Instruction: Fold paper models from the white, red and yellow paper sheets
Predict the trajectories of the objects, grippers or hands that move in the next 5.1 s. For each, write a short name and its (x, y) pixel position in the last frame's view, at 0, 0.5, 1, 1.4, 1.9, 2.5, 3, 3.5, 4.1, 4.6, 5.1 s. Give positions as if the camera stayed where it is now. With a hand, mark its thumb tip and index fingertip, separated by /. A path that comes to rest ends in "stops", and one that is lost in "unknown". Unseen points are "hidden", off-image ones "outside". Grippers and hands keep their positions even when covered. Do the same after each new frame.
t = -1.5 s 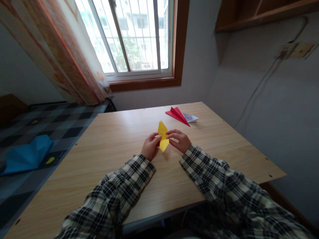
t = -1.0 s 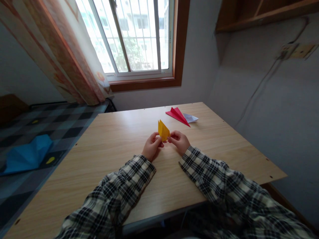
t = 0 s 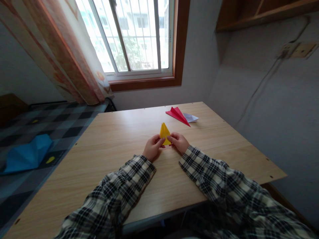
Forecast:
yellow paper crane: (165, 135) (165, 137) (169, 142) (164, 137) (164, 132) (164, 131) (164, 131) (165, 133) (164, 132) (164, 132) (166, 136)
left hand: (166, 139)/(166, 139) (165, 136)/(167, 141) (169, 141)/(169, 146) (164, 136)/(162, 143) (165, 136)/(165, 140) (163, 136)/(164, 138) (162, 136)/(164, 137) (166, 139)/(166, 135) (166, 139)/(165, 138) (166, 139)/(160, 131) (166, 138)/(164, 142)
right hand: (166, 137)/(167, 140) (166, 138)/(169, 142) (167, 136)/(170, 141) (165, 138)/(166, 140) (167, 136)/(169, 140) (167, 137)/(168, 137) (167, 138)/(168, 137) (166, 138)/(166, 132) (166, 138)/(169, 135) stops

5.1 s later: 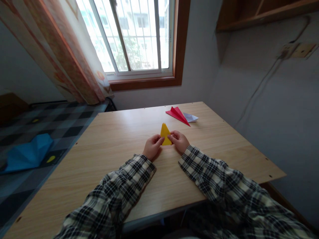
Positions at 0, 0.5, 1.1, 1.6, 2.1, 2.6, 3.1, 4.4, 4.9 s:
left hand: (165, 138)/(164, 142) (169, 141)/(168, 138) (168, 140)/(167, 137) (167, 139)/(166, 135) (165, 139)/(165, 134) (165, 138)/(165, 134) (167, 139)/(167, 137) (166, 138)/(165, 136) (166, 141)/(167, 138)
right hand: (167, 135)/(168, 137) (167, 135)/(169, 137) (169, 138)/(168, 131) (167, 138)/(166, 135) (169, 138)/(165, 138) (171, 138)/(166, 139) (167, 136)/(169, 139) (167, 136)/(164, 136) (168, 138)/(166, 129)

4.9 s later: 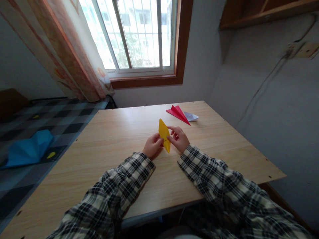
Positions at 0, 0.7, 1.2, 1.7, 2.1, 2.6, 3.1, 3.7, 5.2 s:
yellow paper crane: (164, 135) (165, 136) (166, 135) (165, 137) (164, 136) (166, 135) (166, 137) (171, 143) (173, 151)
left hand: (165, 139)/(167, 137) (166, 138)/(167, 135) (162, 136)/(167, 134) (165, 137)/(166, 135) (164, 136)/(166, 134) (165, 136)/(165, 137) (166, 137)/(165, 139) (171, 143)/(169, 146) (165, 137)/(164, 135)
right hand: (168, 136)/(166, 127) (168, 136)/(166, 136) (170, 136)/(166, 136) (171, 135)/(167, 137) (167, 135)/(167, 136) (168, 134)/(170, 137) (168, 134)/(169, 137) (168, 133)/(168, 136) (165, 141)/(163, 142)

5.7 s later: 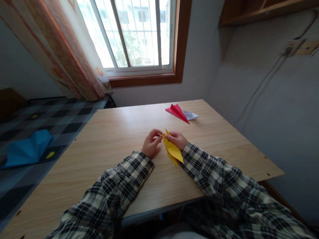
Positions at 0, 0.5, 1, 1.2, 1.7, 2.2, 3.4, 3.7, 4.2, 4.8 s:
yellow paper crane: (172, 148) (171, 148) (169, 147) (167, 145) (172, 135) (161, 135) (166, 135) (170, 133) stops
left hand: (164, 136)/(162, 135) (163, 134)/(163, 136) (162, 134)/(161, 136) (160, 131)/(159, 135) (167, 138)/(165, 147) (162, 133)/(164, 135) (165, 136)/(166, 139) (166, 135)/(165, 140) (166, 135)/(164, 143) (167, 136)/(164, 144)
right hand: (164, 136)/(165, 139) (164, 137)/(165, 140) (163, 138)/(164, 141) (163, 139)/(163, 141) (171, 128)/(171, 130) (176, 125)/(169, 126) (168, 131)/(166, 130) (173, 126)/(171, 128) (175, 124)/(173, 126) (175, 125)/(174, 128)

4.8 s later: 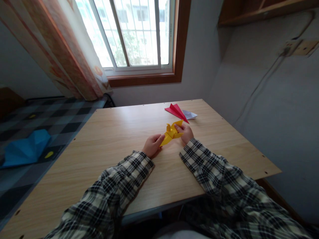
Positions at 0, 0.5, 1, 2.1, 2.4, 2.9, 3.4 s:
yellow paper crane: (171, 132) (171, 131) (172, 130) (197, 121) stops
left hand: (167, 135)/(164, 144) (165, 134)/(164, 142) (165, 134)/(163, 142) (162, 133)/(161, 138) (163, 133)/(161, 137) (151, 130)/(150, 126) (159, 139)/(154, 129)
right hand: (174, 124)/(173, 127) (175, 123)/(173, 126) (176, 123)/(173, 126) (204, 118)/(206, 120) (201, 119)/(206, 117) (209, 113)/(218, 104) (165, 141)/(166, 131)

